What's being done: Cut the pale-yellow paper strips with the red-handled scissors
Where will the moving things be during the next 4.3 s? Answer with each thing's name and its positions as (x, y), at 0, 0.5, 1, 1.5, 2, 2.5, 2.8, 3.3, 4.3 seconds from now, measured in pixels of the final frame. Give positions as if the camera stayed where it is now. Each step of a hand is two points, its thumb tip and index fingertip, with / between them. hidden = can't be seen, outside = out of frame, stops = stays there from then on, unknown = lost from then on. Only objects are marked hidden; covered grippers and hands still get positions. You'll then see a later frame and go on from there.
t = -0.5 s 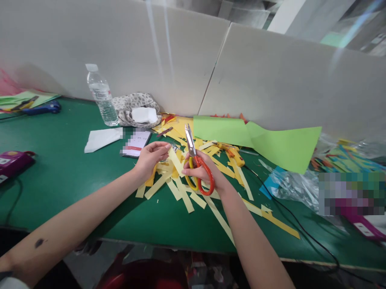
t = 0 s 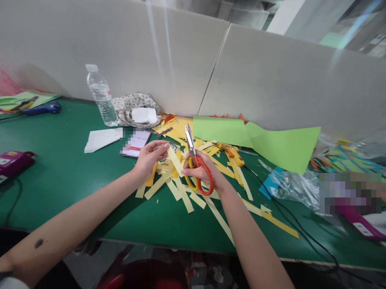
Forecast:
red-handled scissors: (195, 160) (195, 160) (200, 155) (200, 156) (187, 160) stops
pale-yellow paper strip: (176, 161) (175, 161) (180, 150) (180, 150) (162, 137) stops
left hand: (169, 145)/(168, 143) (169, 145)/(168, 143) (181, 161)/(179, 155) (182, 161)/(179, 158) (171, 148)/(168, 148) (171, 148)/(167, 147) (171, 148)/(167, 148) (172, 148)/(169, 148) (169, 145)/(166, 146)
right hand: (183, 173)/(187, 159) (182, 172)/(186, 160) (184, 163)/(192, 153) (184, 161)/(192, 153) (177, 166)/(184, 152) (175, 167)/(183, 157) (175, 168)/(183, 159) stops

